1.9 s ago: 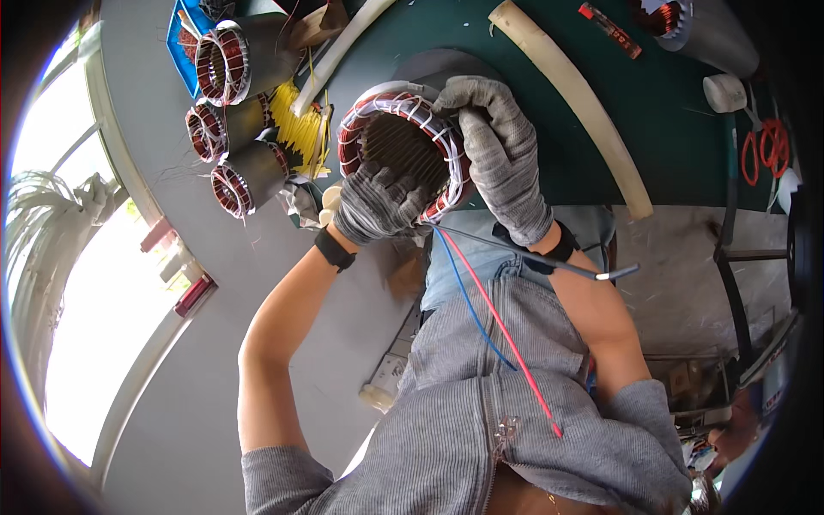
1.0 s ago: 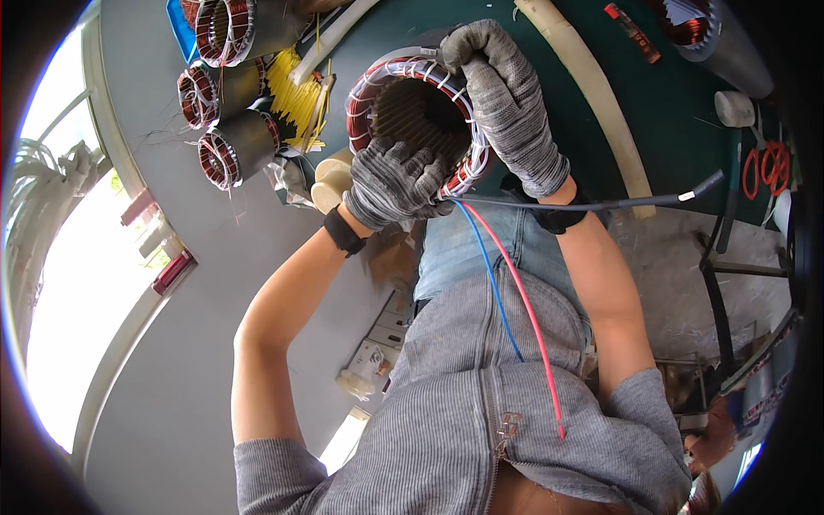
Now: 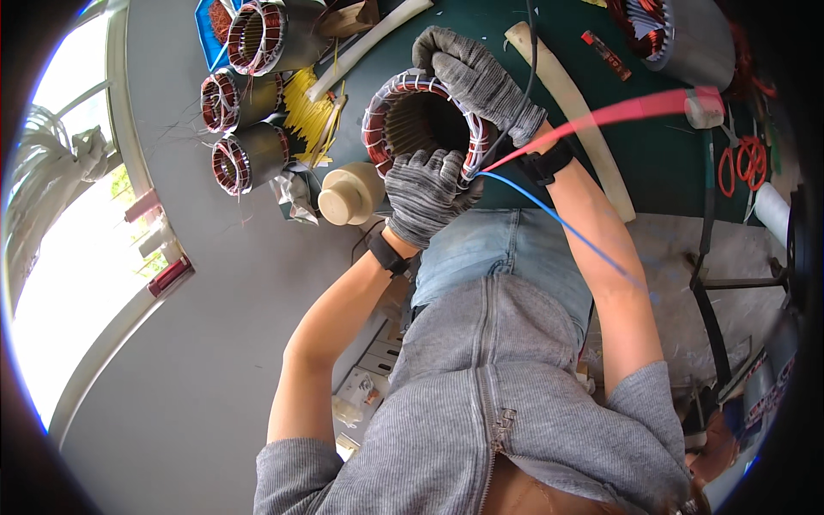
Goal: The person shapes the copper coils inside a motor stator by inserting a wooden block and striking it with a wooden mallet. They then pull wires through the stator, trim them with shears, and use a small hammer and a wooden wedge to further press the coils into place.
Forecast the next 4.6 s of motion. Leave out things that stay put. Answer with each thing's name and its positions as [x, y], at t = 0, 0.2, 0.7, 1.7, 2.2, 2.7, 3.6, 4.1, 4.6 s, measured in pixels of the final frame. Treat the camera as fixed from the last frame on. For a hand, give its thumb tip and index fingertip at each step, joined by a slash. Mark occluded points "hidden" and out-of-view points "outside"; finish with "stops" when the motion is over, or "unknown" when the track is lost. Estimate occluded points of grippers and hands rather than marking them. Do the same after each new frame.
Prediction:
copper-wound stator with red, blue and black leads: [426, 129] [425, 128] [434, 125] [455, 130] [455, 130] [455, 130] [437, 119] [455, 119] [454, 123]
left hand: [473, 181]/[458, 159] [474, 179]/[459, 158] [495, 157]/[444, 99] [414, 154]/[423, 153] [277, 225]/[292, 178] [311, 199]/[274, 163] [419, 161]/[392, 136] [437, 177]/[402, 148] [417, 176]/[393, 142]
right hand: [432, 60]/[417, 62] [431, 59]/[416, 61] [508, 144]/[496, 106] [435, 158]/[400, 130] [370, 195]/[329, 184] [553, 50]/[546, 22] [494, 125]/[502, 65] [524, 120]/[529, 78] [508, 150]/[533, 87]

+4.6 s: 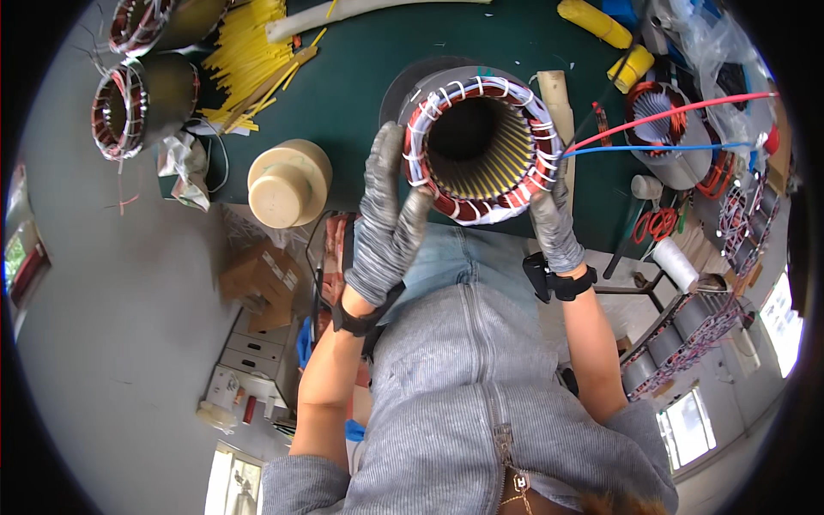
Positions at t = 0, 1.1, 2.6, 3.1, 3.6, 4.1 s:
copper-wound stator with red, blue and black leads: [479, 142] [479, 138] [472, 119] [478, 124] stops
round stepped beige shaping block: [288, 184] [288, 184] [288, 184] [288, 184] [266, 152] [334, 211]
white-headed mallet with green handle: [642, 200] [642, 200] [642, 200] [642, 200] [628, 193] [538, 127]
left hand: [427, 190]/[397, 135] [501, 137]/[458, 108] [403, 158]/[397, 133] [343, 178]/[337, 150] [290, 174]/[253, 136] [315, 230]/[240, 168]
right hand: [528, 190]/[546, 132] [530, 156]/[534, 127] [419, 179]/[448, 159] [617, 224]/[633, 216] [618, 242]/[621, 236] [549, 173]/[561, 165]

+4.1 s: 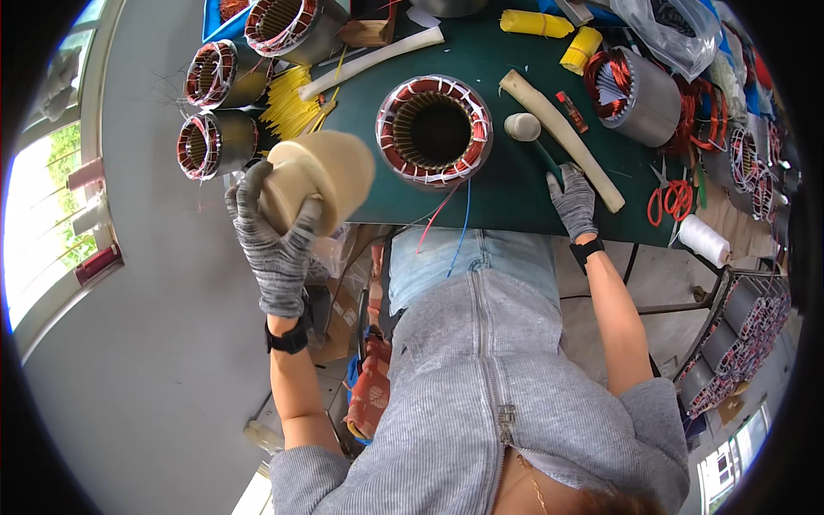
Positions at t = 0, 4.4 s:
round stepped beige shaping block: [317, 183] [423, 131]
white-headed mallet with green handle: [530, 136] [517, 158]
long tan wooden stick: [564, 136] [489, 170]
left hand: [313, 202]/[270, 165] [428, 124]/[419, 99]
right hand: [549, 176]/[561, 166] [484, 183]/[481, 185]

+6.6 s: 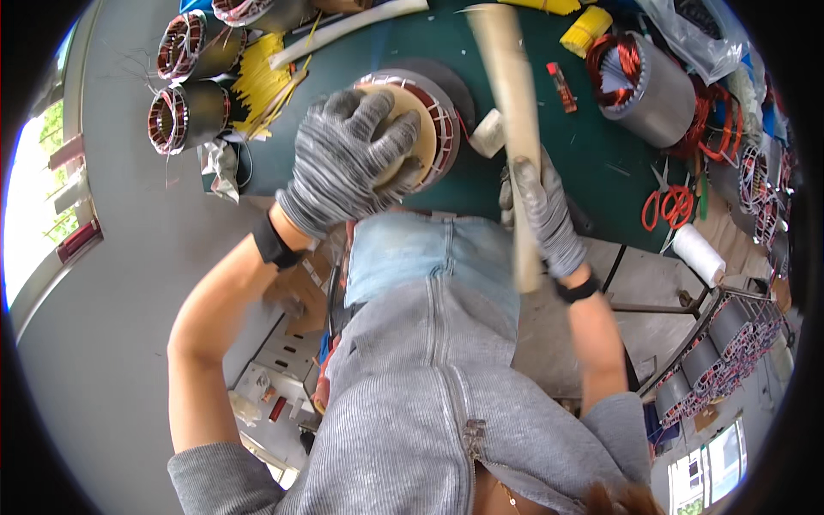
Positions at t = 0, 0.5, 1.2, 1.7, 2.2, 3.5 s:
copper-wound stator with red, blue and black leads: [409, 126] [409, 117] [401, 111] [399, 115] [397, 115] [394, 120]
round stepped beige shaping block: [390, 135] [396, 131] [389, 132] [381, 136] [375, 137] [359, 130]
white-headed mallet with green handle: [491, 135] [491, 135] [491, 135] [491, 135] [491, 135] [605, 97]
long tan wooden stick: [520, 142] [485, 154] [546, 108] [540, 119] stops
long whitish wedge: [348, 26] [348, 26] [348, 26] [350, 32] outside outside
left hand: [399, 161]/[412, 120] [412, 131]/[396, 98] [376, 183]/[412, 167] [415, 192]/[418, 147] [402, 188]/[406, 132] [441, 21]/[439, 27]
right hand: [496, 170]/[493, 164] [488, 172]/[485, 166] [542, 138]/[568, 125] [411, 25]/[401, 12] [466, 26]/[451, 24] [553, 107]/[563, 77]

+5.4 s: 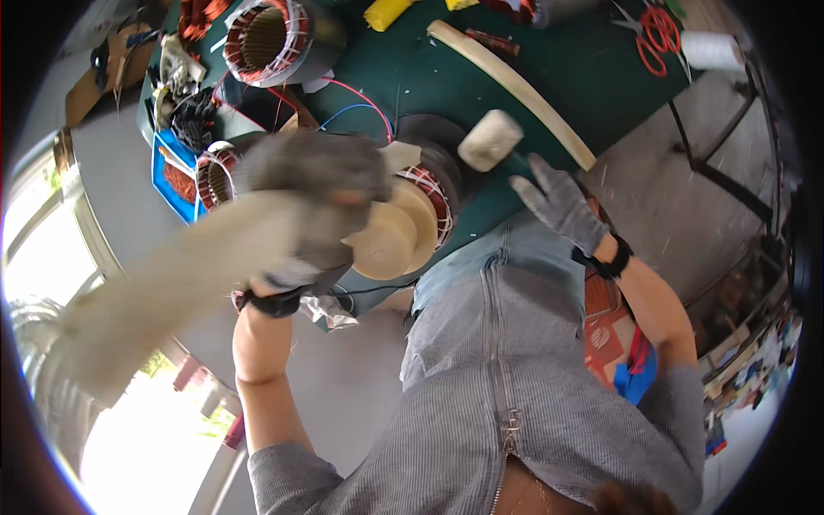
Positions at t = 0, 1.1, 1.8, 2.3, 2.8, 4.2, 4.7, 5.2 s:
round stepped beige shaping block: [389, 232] [389, 232] [400, 218] [398, 218] [414, 216] [397, 222] [326, 272] [329, 267]
white-headed mallet with green handle: [500, 149] [560, 82] [557, 72] stops
long tan wooden stick: [520, 88] [520, 88] [520, 88] [520, 88] [520, 88] [520, 88] [520, 88] [534, 63]
long whitish wedge: [212, 264] [376, 256] [349, 245] stops
red-handled scissors: [642, 39] [642, 39] [642, 39] [663, 44] [363, 163] [608, 124] [614, 73] [624, 78]
left hand: [302, 199]/[313, 188] [378, 251]/[370, 255] [430, 216]/[392, 201] [431, 217]/[401, 197] [454, 225]/[434, 208] [422, 247]/[380, 195] [325, 272]/[292, 273] [316, 263]/[294, 272]
right hand: [526, 185]/[534, 162] [604, 81]/[603, 70] [674, 62]/[656, 20] [686, 73]/[674, 45] [510, 162]/[478, 125] [620, 132]/[614, 107] [617, 93]/[607, 63] [586, 137]/[569, 111]

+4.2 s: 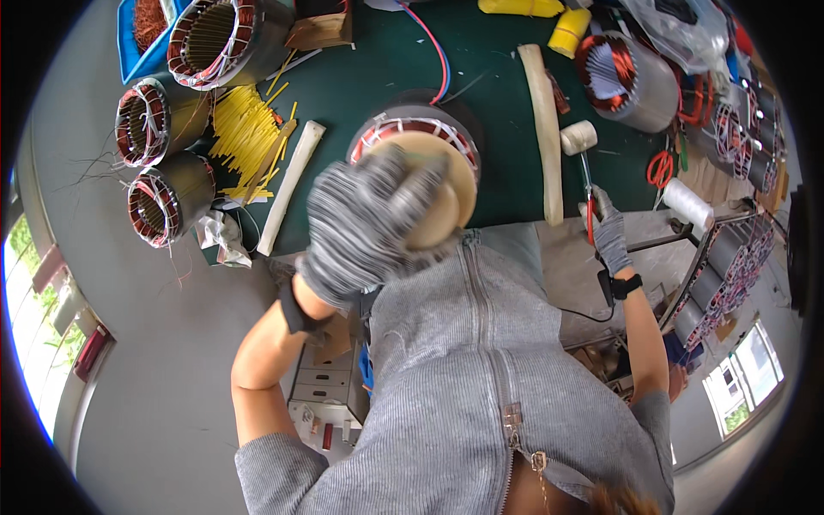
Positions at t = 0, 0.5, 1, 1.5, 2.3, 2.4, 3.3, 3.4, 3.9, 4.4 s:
round stepped beige shaping block: [418, 193] [265, 210] [249, 199] [250, 199] [243, 207] stops
long tan wooden stick: [547, 131] [547, 131] [554, 120] [582, 96] [565, 113] stops
red-handled scissors: [588, 200] [612, 166] [616, 175] stops
left hand: [439, 232]/[443, 163] [265, 204]/[223, 189] [241, 185]/[207, 185] [241, 186]/[204, 188] [237, 215]/[198, 216] [238, 219]/[198, 217] [388, 242]/[355, 216] [423, 257]/[382, 224] [458, 250]/[443, 228] [445, 252]/[383, 214]
right hand: [583, 206]/[590, 186] [597, 178]/[608, 155] [554, 193]/[556, 168] [587, 166]/[596, 144] [534, 171]/[534, 165] [532, 172]/[532, 166] [543, 180]/[543, 173] [545, 181]/[546, 174] [545, 185]/[546, 177] [541, 187]/[542, 177]

